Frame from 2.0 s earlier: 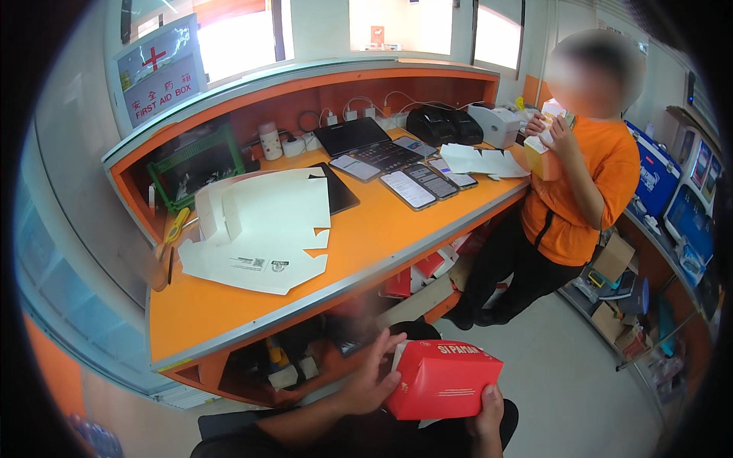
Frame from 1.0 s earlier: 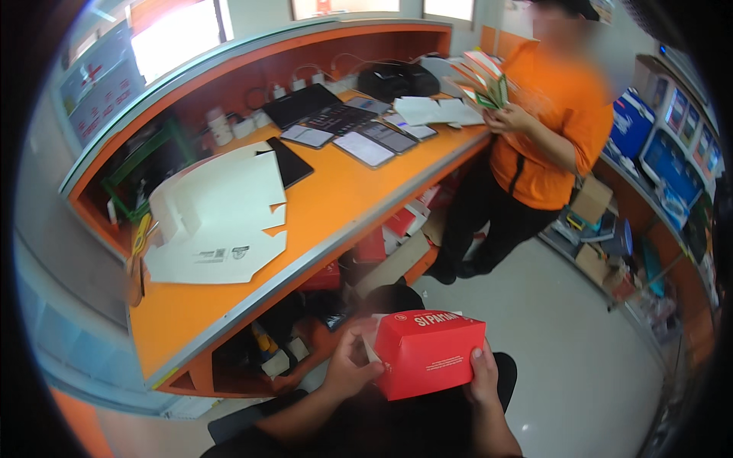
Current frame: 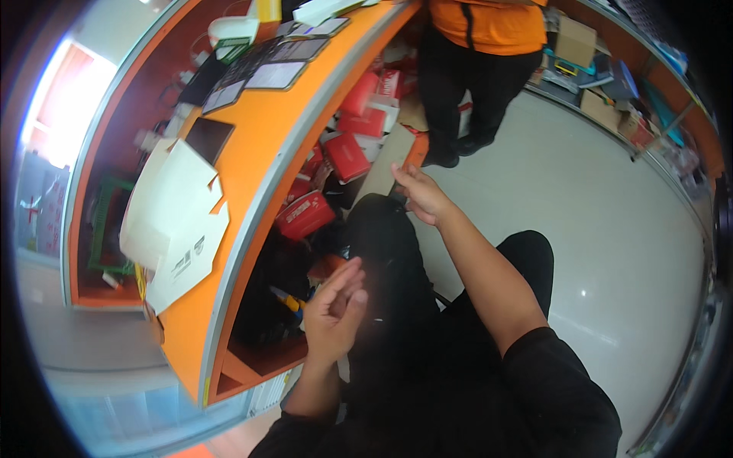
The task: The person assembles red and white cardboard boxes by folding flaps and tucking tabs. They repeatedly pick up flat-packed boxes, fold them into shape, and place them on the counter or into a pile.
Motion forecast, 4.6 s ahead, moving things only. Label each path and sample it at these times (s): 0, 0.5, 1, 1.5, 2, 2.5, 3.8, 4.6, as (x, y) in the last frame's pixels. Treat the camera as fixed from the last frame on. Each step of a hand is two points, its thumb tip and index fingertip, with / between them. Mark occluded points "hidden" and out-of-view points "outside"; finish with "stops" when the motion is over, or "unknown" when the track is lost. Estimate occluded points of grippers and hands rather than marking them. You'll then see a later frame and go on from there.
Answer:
red and white cardboard box: (174, 223) (164, 226) (164, 242) (346, 271) (336, 262) (335, 266) (359, 271) (361, 262)
left hand: (362, 292)/(355, 265) (203, 161)/(168, 183) (209, 235)/(186, 214) (397, 322)/(398, 296) (377, 289)/(380, 286) (384, 293)/(393, 286) (367, 295)/(362, 265) (382, 306)/(389, 279)
right hand: (403, 171)/(405, 168) (432, 220)/(428, 220) (428, 210)/(424, 201) (434, 318)/(421, 293) (424, 288)/(411, 289) (409, 296)/(395, 294) (403, 324)/(392, 305) (403, 308)/(401, 295)

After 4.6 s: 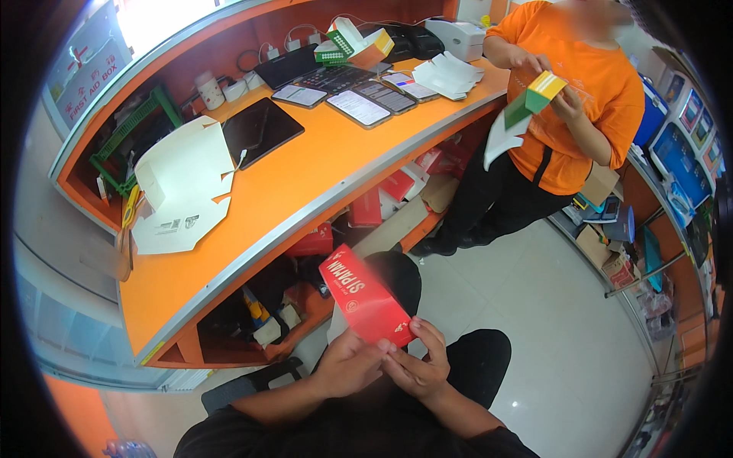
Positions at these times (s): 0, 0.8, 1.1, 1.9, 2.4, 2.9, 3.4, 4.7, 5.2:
red and white cardboard box: (364, 303) (392, 364) (398, 376) (393, 356) (384, 374) (378, 379) (380, 294) (385, 299) (415, 311)
left hand: (380, 346)/(394, 327) (326, 392)/(348, 390) (325, 391)/(347, 388) (355, 343)/(359, 323) (350, 347)/(357, 310) (333, 349)/(351, 313) (314, 296)/(356, 282) (351, 303)/(374, 296) (355, 305)/(365, 278)
right hand: (385, 355)/(393, 344) (477, 318)/(442, 327) (489, 357)/(438, 330) (431, 325)/(422, 314) (414, 341)/(417, 314) (412, 344)/(417, 320) (432, 328)/(455, 303) (388, 355)/(440, 309) (460, 334)/(457, 296)

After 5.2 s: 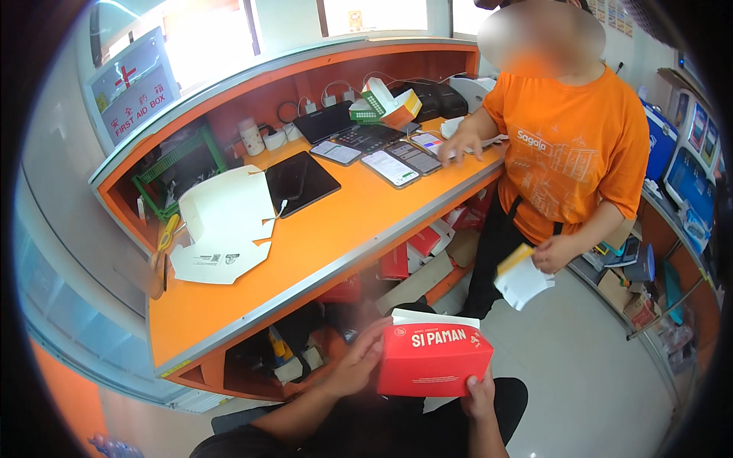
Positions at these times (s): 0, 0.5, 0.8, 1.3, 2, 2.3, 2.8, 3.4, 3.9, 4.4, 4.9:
red and white cardboard box: (434, 356) (437, 362) (436, 365) (431, 353) (432, 365) (430, 355) (413, 356) (414, 378) hidden hidden hidden
left hand: (379, 348)/(390, 325) (388, 367)/(383, 344) (391, 378)/(387, 350) (384, 357)/(383, 335) (385, 373)/(381, 345) (382, 366)/(378, 346) (370, 367)/(374, 338) (371, 369)/(376, 339) (325, 331)/(315, 306) (294, 250)/(275, 231) (299, 244)/(290, 231)
right hand: (475, 377)/(475, 343) (485, 368)/(465, 350) (482, 370)/(464, 352) (472, 374)/(468, 348) (476, 377)/(468, 353) (471, 372)/(472, 346) (465, 368)/(458, 361) (444, 397)/(445, 363) (388, 302)/(398, 299) (370, 337)/(375, 325) (380, 333)/(378, 325)

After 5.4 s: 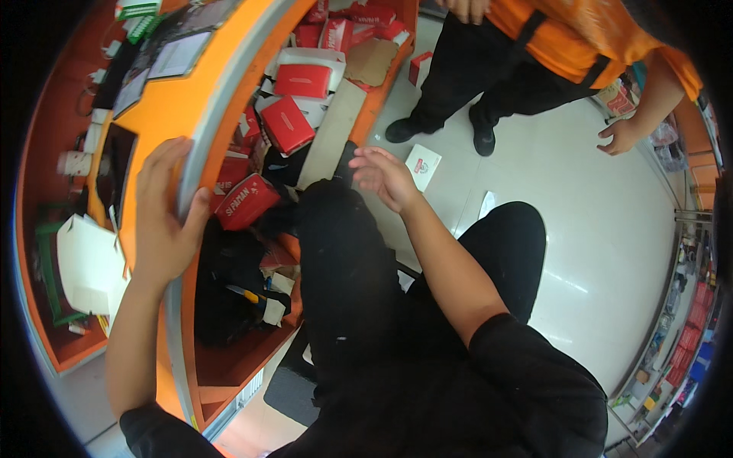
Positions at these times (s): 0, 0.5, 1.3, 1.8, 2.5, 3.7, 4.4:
red and white cardboard box: (421, 167) (420, 174) (378, 63) hidden hidden hidden hidden
red and white cardboard box: (92, 263) (92, 263) (92, 263) (92, 263) (97, 291) (95, 313) (181, 282)
left hand: (194, 192)/(185, 144) (168, 212)/(137, 139) (172, 217)/(142, 154) (225, 154)/(213, 96) (108, 219)/(89, 232) (120, 286)/(113, 284) (286, 326)/(278, 291)
right hand: (373, 157)/(364, 157) (418, 188)/(442, 188) (349, 93)/(381, 81) (346, 161)/(336, 166) (384, 174)/(375, 168) (406, 166)/(390, 159) (389, 167)/(379, 155)

